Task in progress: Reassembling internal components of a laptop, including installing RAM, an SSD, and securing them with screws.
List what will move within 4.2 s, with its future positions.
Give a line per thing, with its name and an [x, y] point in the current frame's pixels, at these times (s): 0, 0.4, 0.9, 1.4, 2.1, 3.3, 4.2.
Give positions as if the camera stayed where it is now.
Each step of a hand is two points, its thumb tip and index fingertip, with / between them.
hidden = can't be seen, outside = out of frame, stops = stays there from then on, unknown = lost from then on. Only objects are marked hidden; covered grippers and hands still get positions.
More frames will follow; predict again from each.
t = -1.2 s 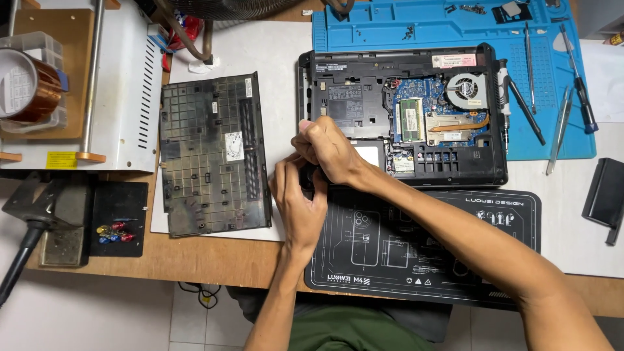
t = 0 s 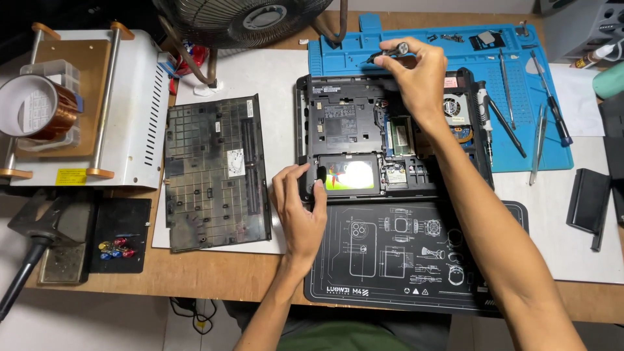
black precision screwdriver: [390, 54] [401, 59] [418, 128] [419, 136] [399, 135] [402, 138] [402, 145]
left hand: [318, 182]/[309, 167] [337, 138]/[335, 126] [375, 142]/[374, 141] [376, 144]/[376, 145] [366, 134]/[362, 119] [357, 76]/[359, 73] [338, 59]/[346, 63]
right hand: [373, 56]/[379, 47] [393, 63]/[394, 52] [418, 133]/[419, 119] [415, 137]/[420, 127] [396, 147]/[409, 127] [392, 153]/[410, 137] [390, 158]/[413, 140]

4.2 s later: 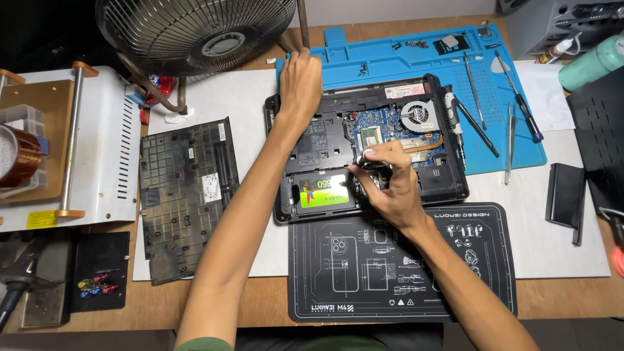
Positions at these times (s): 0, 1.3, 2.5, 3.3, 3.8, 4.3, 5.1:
black precision screwdriver: [364, 159] [363, 158] [366, 158] [374, 158] [378, 160] [384, 164] [380, 166]
left hand: [303, 74]/[312, 78] [312, 72]/[320, 69] [334, 172]/[344, 170] [334, 176]/[345, 169] [336, 175]/[344, 170] [338, 177]/[347, 172] [343, 179]/[345, 173]
right hand: [355, 172]/[373, 154] [356, 170]/[372, 154] [359, 167]/[376, 151] [368, 166]/[399, 149] [372, 168]/[412, 154] [376, 170]/[417, 159] [370, 172]/[410, 166]

